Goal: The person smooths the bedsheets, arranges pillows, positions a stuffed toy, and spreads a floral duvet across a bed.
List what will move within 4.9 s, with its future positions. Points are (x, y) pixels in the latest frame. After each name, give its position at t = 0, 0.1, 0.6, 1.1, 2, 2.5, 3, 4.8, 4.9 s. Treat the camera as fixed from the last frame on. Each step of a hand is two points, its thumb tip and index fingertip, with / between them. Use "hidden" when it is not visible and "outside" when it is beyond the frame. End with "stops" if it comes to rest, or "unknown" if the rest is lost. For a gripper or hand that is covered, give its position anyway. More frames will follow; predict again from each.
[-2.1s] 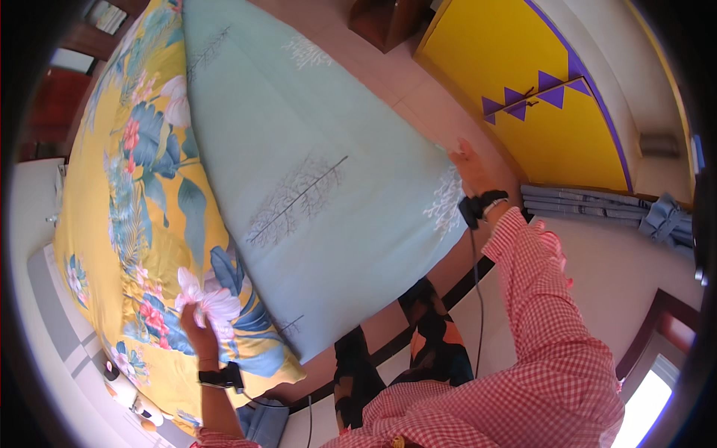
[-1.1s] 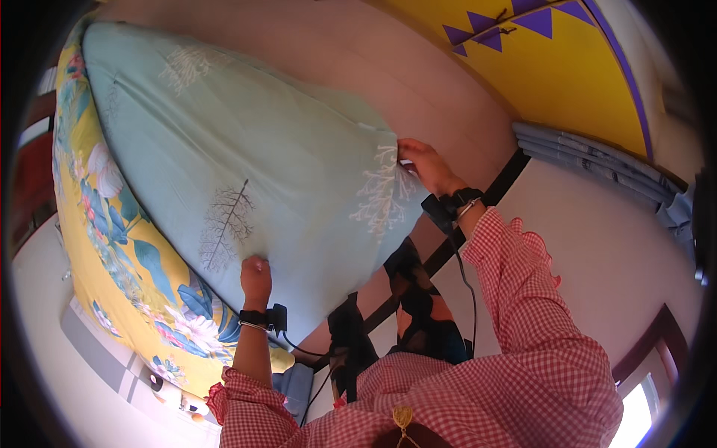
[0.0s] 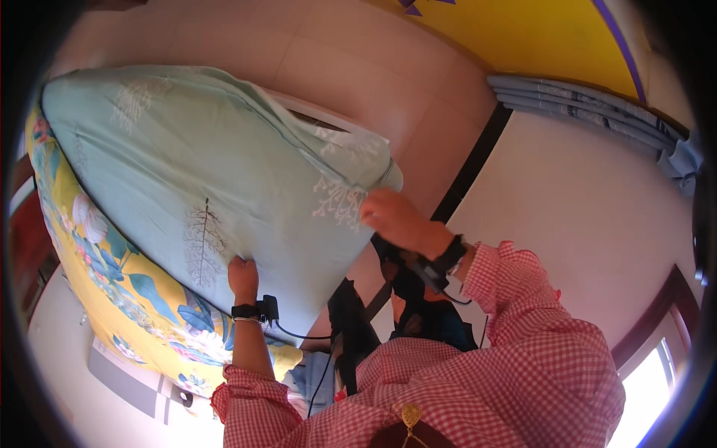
light blue tree-print bedsheet: (218, 174) (215, 174) (208, 182) (186, 180) (205, 186) (187, 186) (177, 186) stops
left hand: (248, 258)/(246, 262) (245, 260)/(243, 263) (249, 255)/(243, 259) (254, 249)/(249, 251) (255, 249)/(251, 252) (252, 259)/(245, 255) (191, 131)/(165, 135) (256, 160)/(235, 140) (242, 182)/(218, 168)
right hand: (365, 214)/(370, 210) (361, 220)/(364, 214) (384, 171)/(379, 160) (409, 204)/(406, 203) (279, 227)/(262, 221) (318, 165)/(302, 143) (282, 166)/(268, 141) (273, 166)/(256, 140) (273, 166)/(254, 142)

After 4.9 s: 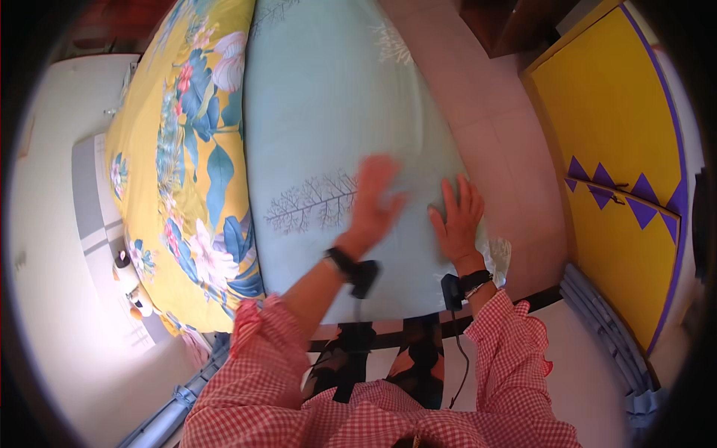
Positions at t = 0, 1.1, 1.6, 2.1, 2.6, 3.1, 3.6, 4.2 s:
left hand: (393, 194)/(390, 165) (290, 258)/(272, 244) (383, 296)/(383, 275) (310, 315)/(302, 298) (309, 235)/(289, 219) (513, 273)/(500, 249) (419, 166)/(393, 155) (315, 113)/(295, 110)
right hand: (427, 209)/(436, 181) (421, 232)/(415, 210) (501, 325)/(509, 310) (499, 329)/(502, 321) (514, 361)/(517, 351) (588, 318)/(587, 311) (602, 293)/(599, 285) (589, 183)/(586, 179)

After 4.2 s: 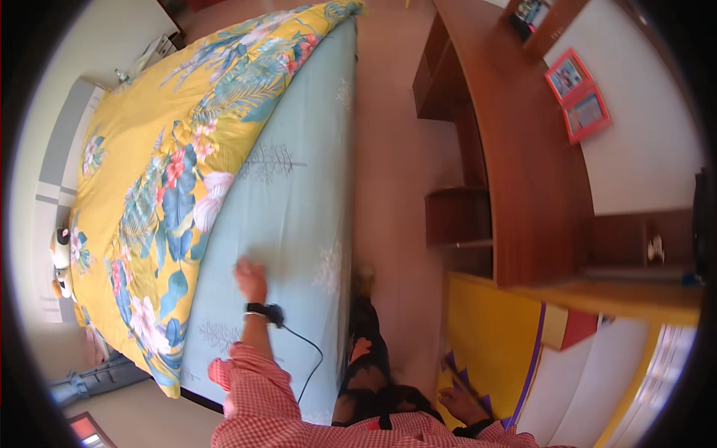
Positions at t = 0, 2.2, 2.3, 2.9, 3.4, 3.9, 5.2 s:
yellow floral duvet: (151, 168) (151, 168) (151, 168) (151, 168) (191, 134) (183, 173) (236, 253)
left hand: (272, 266)/(258, 255) (177, 233)/(177, 231) (173, 223)/(174, 221) (173, 171)/(161, 157) (161, 178)/(160, 177) (303, 263)/(297, 261) (370, 394)/(377, 395)
right hand: (437, 396)/(441, 390) (323, 203)/(333, 183) (322, 204)/(332, 184) (324, 212)/(336, 190) (322, 210)/(333, 189) (345, 197)/(347, 195) (392, 277)/(394, 274)

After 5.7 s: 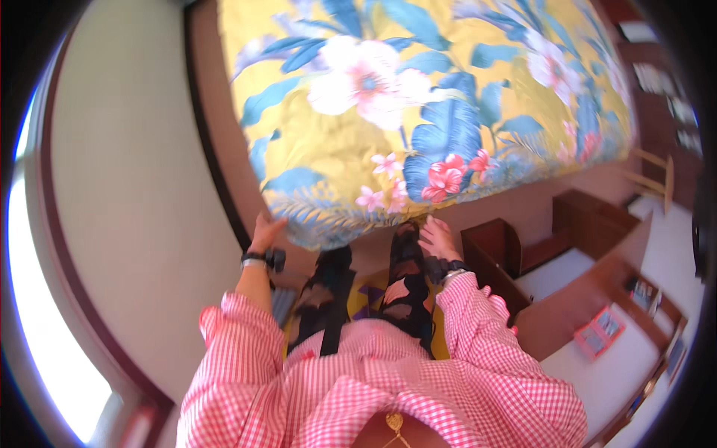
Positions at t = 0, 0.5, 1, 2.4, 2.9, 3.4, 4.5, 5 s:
yellow floral duvet: (414, 67) (416, 38) (425, 35) (423, 0) stops
left hand: (284, 216)/(273, 209) (287, 211)/(284, 214) (279, 218)/(278, 214) (327, 214)/(326, 184) (271, 233)/(268, 225) (250, 244)/(250, 240) (188, 140)/(194, 142) (194, 52)/(199, 58)
right hand: (427, 214)/(429, 217) (429, 202)/(422, 203) (418, 221)/(419, 219) (361, 223)/(365, 204) (428, 195)/(434, 178) (304, 202)/(301, 179) (395, 57)/(413, 50) (212, 61)/(218, 51)

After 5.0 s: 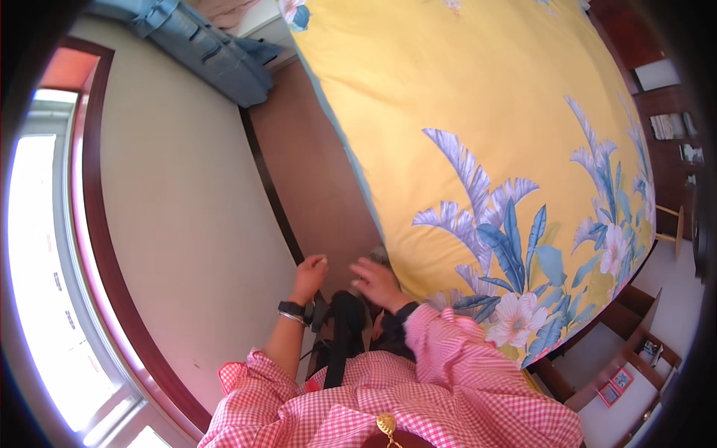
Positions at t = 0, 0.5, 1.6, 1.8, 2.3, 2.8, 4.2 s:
yellow floral duvet: (487, 129) (487, 129) (500, 65) (507, 70) (490, 77) (434, 68) (469, 80)
left hand: (321, 255)/(323, 256) (346, 132)/(344, 128) (307, 59)/(310, 71) (307, 40)/(314, 56) (283, 76)/(274, 75) (274, 23)/(281, 34) outside
right hand: (359, 278)/(358, 261) (439, 180)/(444, 172) (386, 229)/(375, 224) (387, 230)/(378, 220) (377, 240)/(370, 244) (374, 198)/(370, 191) (307, 161)/(302, 170)

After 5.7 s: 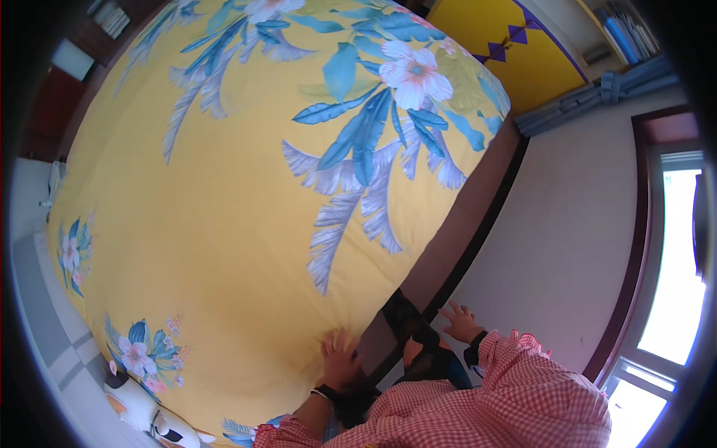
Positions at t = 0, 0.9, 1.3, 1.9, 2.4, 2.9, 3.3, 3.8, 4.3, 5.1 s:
left hand: (361, 351)/(358, 332) (382, 134)/(369, 117) (499, 162)/(493, 141) (471, 120)/(455, 105) (444, 62)/(424, 52) (496, 127)/(487, 127) (407, 59)/(402, 64) (434, 50)/(430, 56) (450, 35)/(445, 40) (451, 18)/(447, 22)
right hand: (443, 325)/(440, 307) (468, 328)/(464, 326) (499, 273)/(494, 274) (543, 184)/(536, 186) (566, 124)/(561, 126) (557, 91)/(554, 94) (520, 56)/(516, 50) (522, 53)/(520, 45) (519, 60)/(516, 59) (522, 64)/(517, 57)

